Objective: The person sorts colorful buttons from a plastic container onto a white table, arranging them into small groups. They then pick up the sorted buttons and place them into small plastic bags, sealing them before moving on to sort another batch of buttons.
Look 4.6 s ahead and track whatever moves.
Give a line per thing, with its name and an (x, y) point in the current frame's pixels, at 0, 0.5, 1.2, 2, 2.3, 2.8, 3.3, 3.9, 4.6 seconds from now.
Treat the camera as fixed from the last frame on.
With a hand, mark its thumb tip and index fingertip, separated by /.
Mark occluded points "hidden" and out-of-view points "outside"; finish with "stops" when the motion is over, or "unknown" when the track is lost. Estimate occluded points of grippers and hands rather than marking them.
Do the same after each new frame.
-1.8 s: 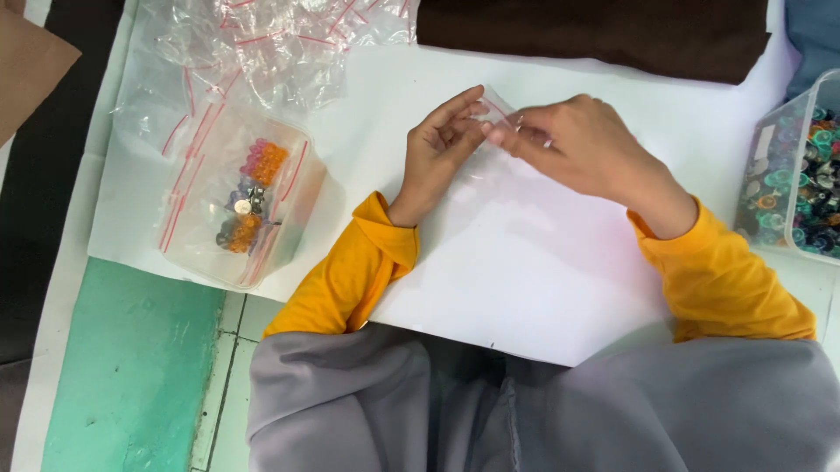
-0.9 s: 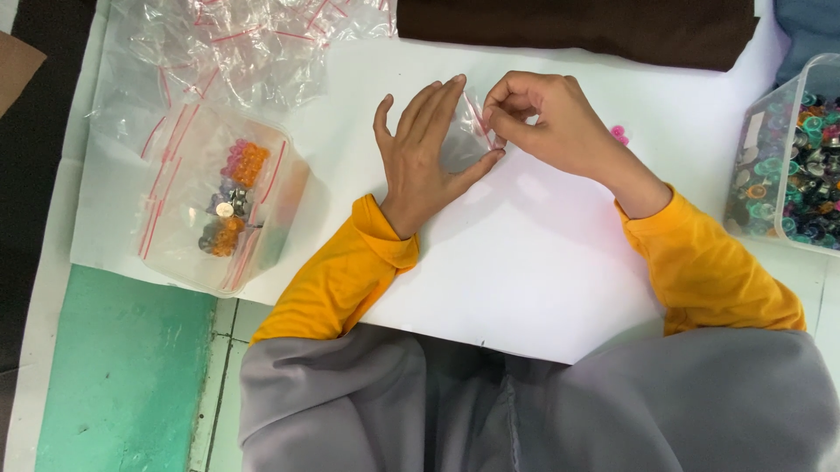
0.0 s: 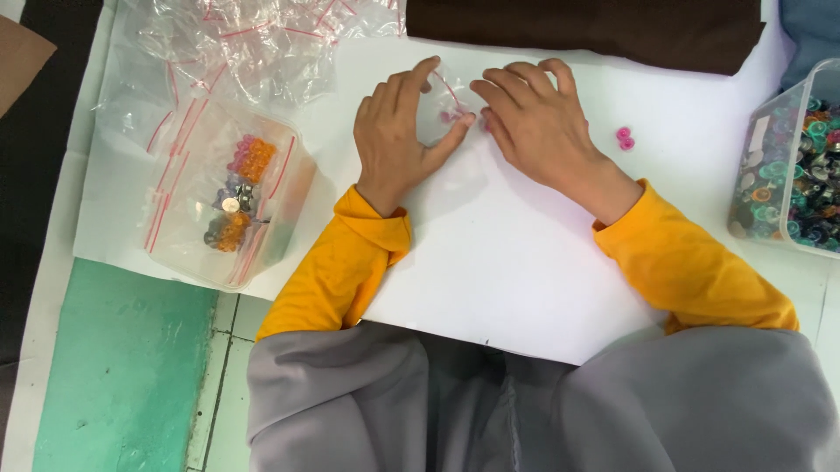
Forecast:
small clear zip bag with red seal: (444, 110) (420, 104) (453, 149) (428, 117) (459, 149) (439, 130) (475, 67) (538, 118) (506, 76)
pair of pink buttons: (450, 117) (447, 142) (442, 179) (434, 152) (446, 179) hidden hidden hidden hidden
pair of pink buttons: (531, 124) (531, 124) (531, 124) (531, 124) (531, 124) (542, 122) (550, 121) (572, 86) hidden
left hand: (471, 111)/(435, 64) (414, 79)/(439, 63) (444, 131)/(482, 134) (404, 79)/(453, 71) (449, 127)/(478, 142) (422, 89)/(477, 96) (455, 21)/(506, 22) (530, 86)/(572, 105) (488, 29)/(538, 28)
right hand: (487, 109)/(476, 86) (475, 133)/(459, 130) (482, 123)/(465, 106) (494, 114)/(485, 105) (499, 99)/(492, 83) (522, 112)/(517, 83) (545, 128)/(534, 119) (597, 84)/(564, 71) (581, 137)/(567, 121)

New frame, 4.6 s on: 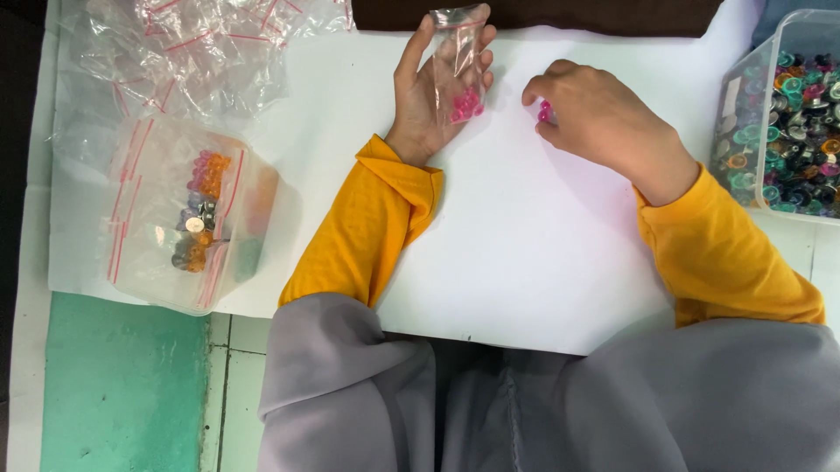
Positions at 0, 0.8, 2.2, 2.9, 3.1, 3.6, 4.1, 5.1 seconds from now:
small clear zip bag with red seal: (458, 66) (504, 116) (498, 98) (515, 52) (516, 54) (515, 57) (520, 54) (528, 55)
left hand: (430, 18)/(486, 10) (503, 97)/(542, 90) (478, 58)/(535, 69) (493, 55)/(511, 39) (503, 72)/(509, 49) (501, 74)/(505, 53) (504, 77)/(506, 47) (518, 92)/(524, 68)
right hand: (546, 121)/(530, 105) (542, 73)/(537, 48) (542, 35)/(538, 21) (513, 76)/(521, 68) (519, 75)/(527, 74) (519, 79)/(528, 75) (520, 85)/(523, 64) (525, 88)/(536, 71)

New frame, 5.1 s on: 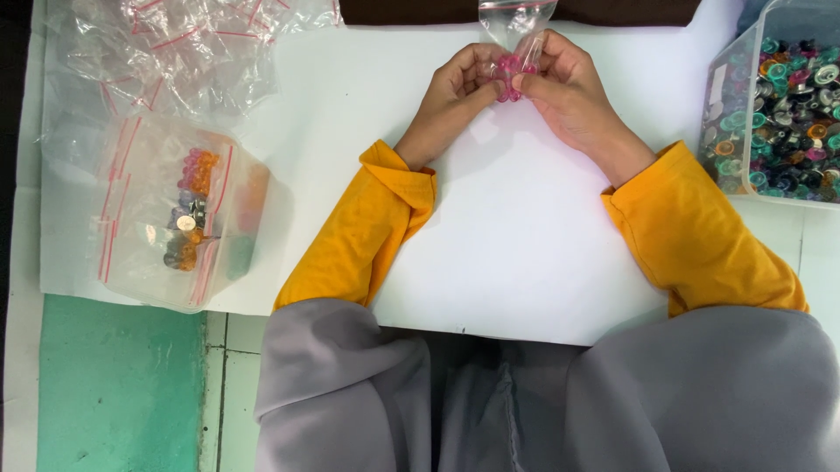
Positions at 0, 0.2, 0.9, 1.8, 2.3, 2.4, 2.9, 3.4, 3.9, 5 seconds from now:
small clear zip bag with red seal: (513, 47) (504, 44) (517, 45) (522, 43) (533, 51) (532, 49) (532, 47) (512, 43) (514, 47) (496, 63)
right hand: (511, 80)/(521, 63) (505, 96)/(511, 54) (517, 95)/(511, 60) (514, 75)/(515, 55) (516, 87)/(523, 55) (514, 83)/(515, 45) (515, 79)/(516, 31) (537, 59)/(530, 34) (525, 70)/(526, 41) (513, 88)/(516, 48)

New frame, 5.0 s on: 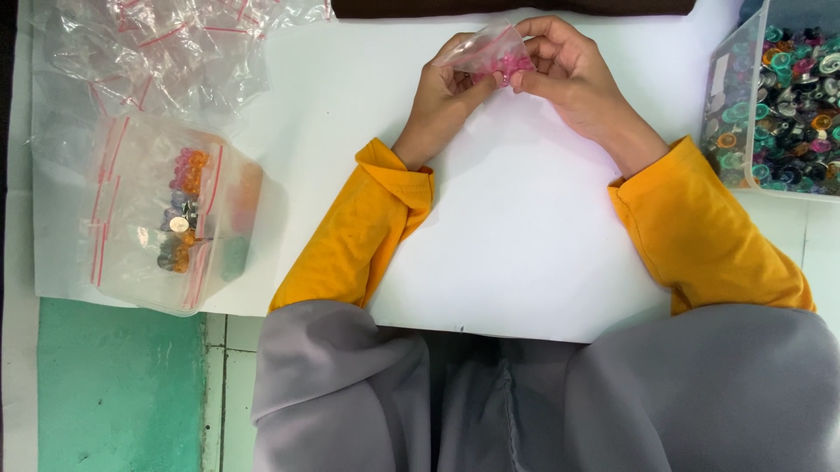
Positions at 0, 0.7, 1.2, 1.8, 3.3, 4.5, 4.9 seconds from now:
small clear zip bag with red seal: (491, 54) (507, 37) (511, 41) (510, 40) (513, 50) (528, 41) (528, 43)
left hand: (505, 75)/(498, 48) (497, 65)/(490, 54) (501, 67)/(494, 52) (494, 61)/(493, 46) (507, 74)/(504, 61) (503, 70)/(501, 71) (503, 72)/(498, 77)
right hand: (509, 80)/(511, 38) (526, 63)/(525, 30) (513, 71)/(530, 38) (524, 66)/(524, 39) (514, 66)/(524, 43) (546, 59)/(556, 23) (538, 69)/(542, 38)

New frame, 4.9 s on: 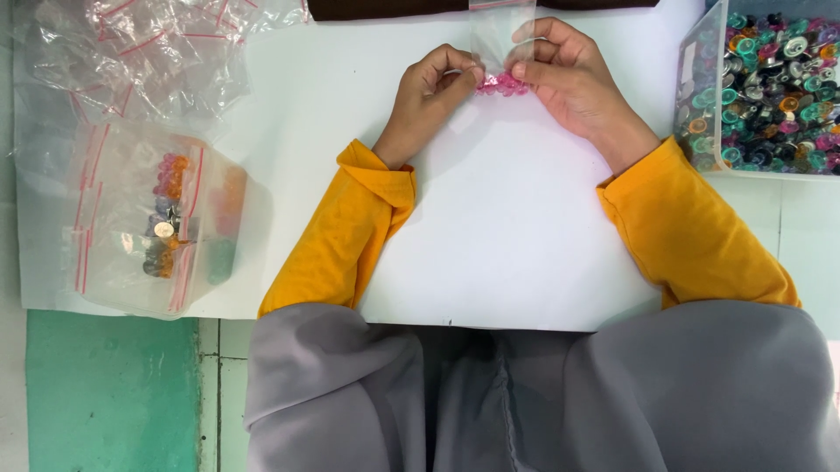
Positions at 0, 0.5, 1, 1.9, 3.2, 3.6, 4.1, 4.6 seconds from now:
small clear zip bag with red seal: (501, 45) (504, 46) (506, 50) (508, 52) (497, 97) (488, 102) stops
left hand: (479, 73)/(475, 78) (480, 71)/(476, 78) (499, 92)/(497, 72) (491, 79)/(488, 82) (479, 110)/(481, 88) (468, 70)/(458, 80) (466, 71)/(454, 83) (472, 82)/(469, 76)
right hand: (514, 69)/(516, 39) (518, 63)/(526, 35) (518, 67)/(519, 38) (511, 75)/(514, 42) (505, 74)/(504, 69) (509, 69)/(509, 59) (514, 61)/(524, 68) (507, 72)/(514, 65)

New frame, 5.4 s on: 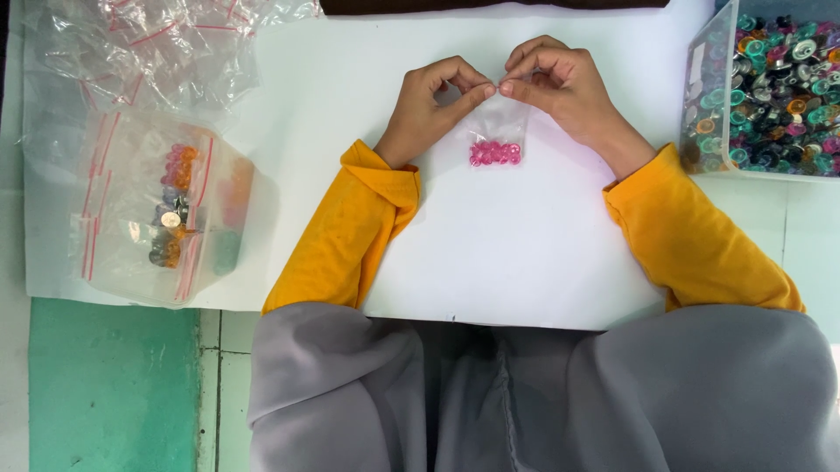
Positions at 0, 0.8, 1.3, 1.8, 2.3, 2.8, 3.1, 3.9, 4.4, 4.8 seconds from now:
small clear zip bag with red seal: (497, 123) (485, 117) (338, 148) (106, 221) (185, 178) (178, 178) (191, 183) (191, 183) (191, 183) hidden
left hand: (494, 91)/(488, 92) (475, 92)/(469, 95) (292, 173)/(274, 175) (36, 271)/(10, 286) (124, 206)/(130, 212) (112, 207)/(112, 219) (101, 217)/(47, 206) (358, 158)/(349, 153) (553, 135)/(551, 120) (839, 80)/outside
right hand: (500, 88)/(504, 85) (487, 99)/(485, 58) (339, 127)/(335, 118) (51, 196)/(40, 190) (157, 156)/(144, 157) (156, 149)/(134, 150) (125, 148)/(72, 131) (367, 160)/(356, 145) (566, 148)/(568, 120) outside/(838, 155)

